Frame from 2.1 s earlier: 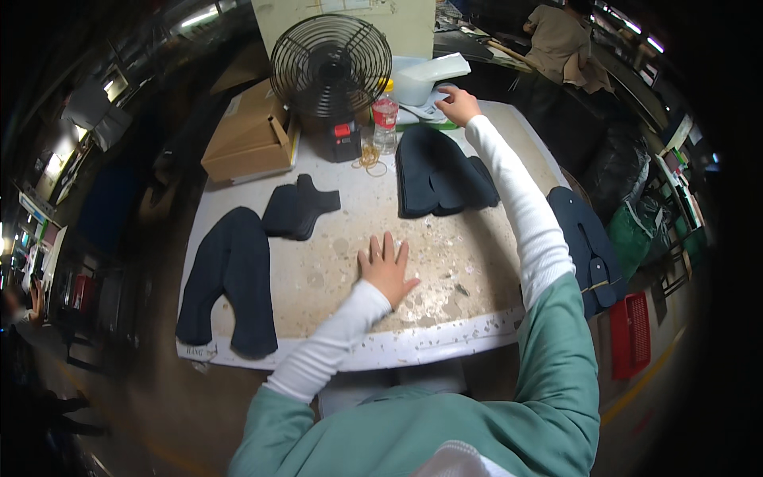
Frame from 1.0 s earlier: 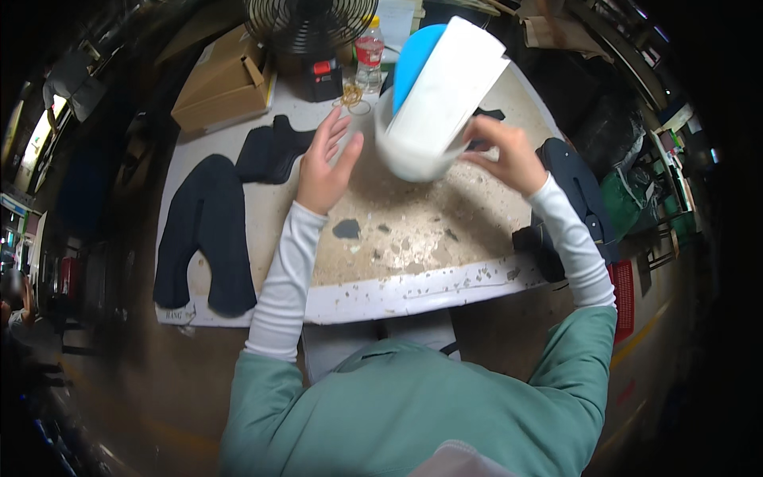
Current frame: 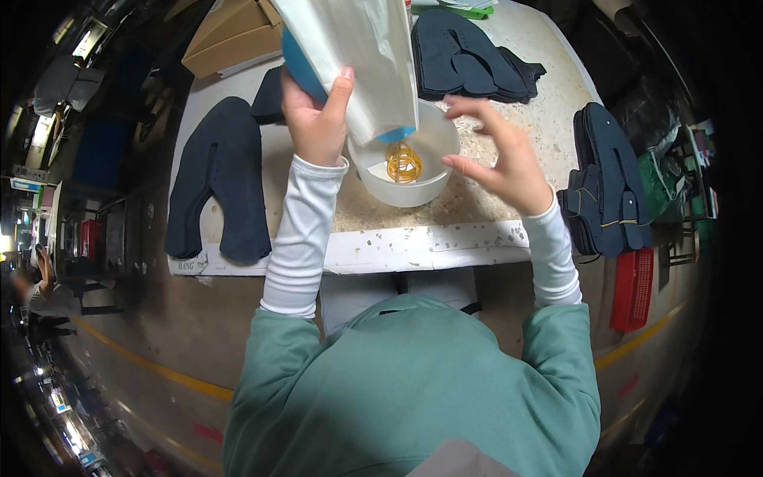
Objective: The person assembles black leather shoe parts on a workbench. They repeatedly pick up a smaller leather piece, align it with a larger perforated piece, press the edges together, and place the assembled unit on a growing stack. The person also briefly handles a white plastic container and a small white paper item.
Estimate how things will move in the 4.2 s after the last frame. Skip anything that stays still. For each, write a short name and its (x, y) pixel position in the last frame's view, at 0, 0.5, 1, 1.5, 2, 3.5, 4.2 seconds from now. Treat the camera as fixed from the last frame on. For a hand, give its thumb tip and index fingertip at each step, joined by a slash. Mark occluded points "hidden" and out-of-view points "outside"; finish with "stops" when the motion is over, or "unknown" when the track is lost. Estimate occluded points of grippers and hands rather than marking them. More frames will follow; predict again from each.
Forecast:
bundle of white sheets with blue insole: (355, 60) (377, 68) (394, 64) (377, 68) (350, 58) (347, 57) (332, 64)
left hand: (357, 74)/(327, 52) (373, 87)/(333, 62) (379, 94)/(343, 70) (370, 95)/(331, 71) (352, 91)/(306, 73) (352, 92)/(308, 75) (335, 96)/(293, 81)
right hand: (447, 162)/(450, 123) (419, 194)/(404, 180) (418, 189)/(400, 173) (422, 192)/(414, 180) (423, 179)/(415, 179) (508, 100)/(512, 96) (408, 177)/(399, 170)

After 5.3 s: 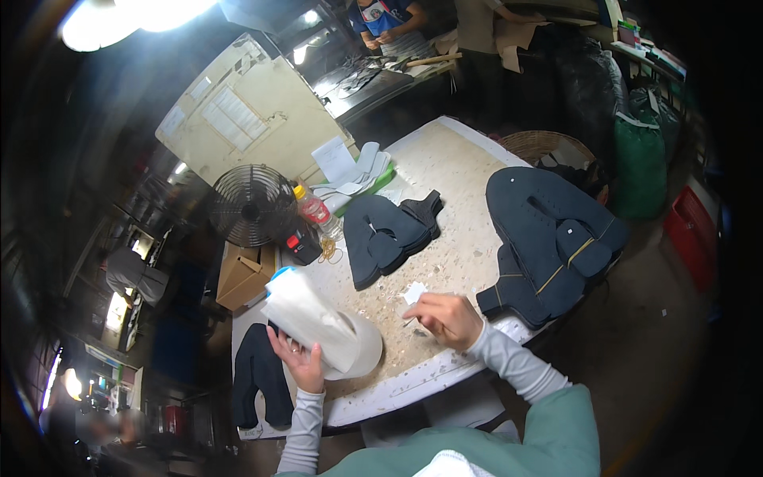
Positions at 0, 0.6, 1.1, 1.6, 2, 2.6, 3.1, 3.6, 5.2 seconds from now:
white plastic container: (354, 346) (354, 346) (354, 346) (373, 341) (379, 288) (347, 169) (345, 169) (332, 187) (332, 187)
bundle of white sheets with blue insole: (308, 316) (289, 323) (286, 326) (359, 288) (352, 238) (334, 138) (342, 134) (308, 168) hidden
thin pen refill: (414, 318) (434, 356) (435, 355) hidden hidden hidden hidden (365, 129) (400, 264)
left hand: (318, 345)/(284, 324) (325, 364)/(306, 332) (317, 373)/(304, 334) (341, 340)/(353, 305) (337, 274)/(345, 258) (330, 313)/(334, 307) (329, 317)/(334, 311) (343, 309)/(345, 301) (374, 307)/(371, 303)
right hand: (414, 321)/(412, 316) (427, 353)/(438, 352) (430, 351)/(435, 349) (388, 357)/(388, 334) (394, 273)/(400, 249) (346, 157)/(356, 141) (349, 160)/(353, 144) (376, 105)/(385, 130) (396, 242)/(390, 269)

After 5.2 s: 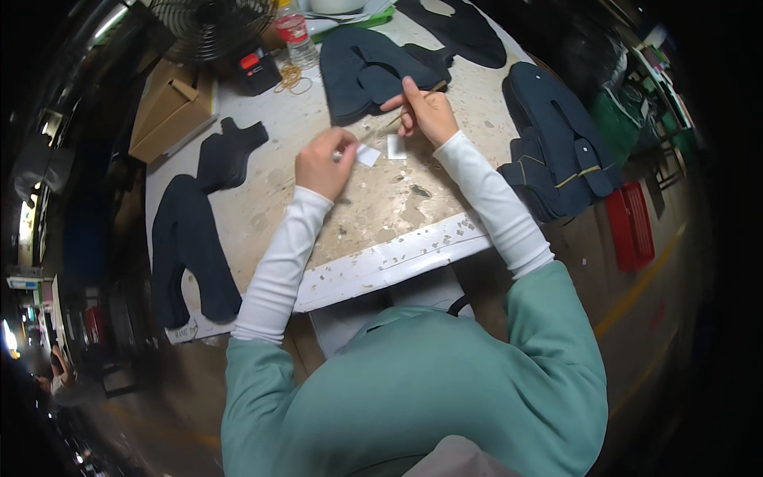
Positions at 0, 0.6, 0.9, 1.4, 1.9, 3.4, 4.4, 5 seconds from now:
thin pen refill: (414, 105) (419, 139) (407, 144) (406, 155) (432, 120) (395, 121) (427, 98) outside
small white paper slip: (339, 155) (386, 171) (387, 173) (386, 174) hidden (382, 170) (382, 170) (381, 158)
left hand: (358, 151)/(354, 146) (388, 193)/(388, 184) (386, 196)/(389, 184) (386, 196)/(385, 188) (403, 172)/(403, 152) (366, 179)/(366, 162) (384, 176)/(361, 145) (388, 163)/(371, 138)
right hand: (410, 79)/(385, 110) (388, 134)/(399, 155) (381, 139)/(391, 154) (380, 153)/(383, 158) (416, 97)/(412, 117) (365, 119)/(376, 137) (404, 81)/(402, 93) outside/(353, 0)

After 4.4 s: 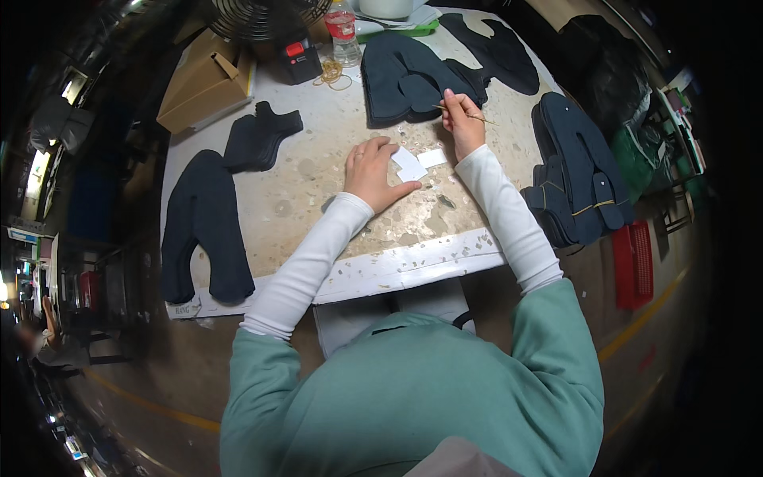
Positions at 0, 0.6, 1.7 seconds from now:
thin pen refill: (463, 113) outside hidden
small white paper slip: (403, 157) (408, 158) (395, 140)
small white paper slip: (411, 173) (412, 164) (387, 145)
left hand: (411, 182)/(393, 149) (417, 171)/(403, 144) (396, 144)/(388, 138)
right hand: (443, 94)/(439, 105) (415, 1)/(404, 8) (442, 149)/(437, 134)

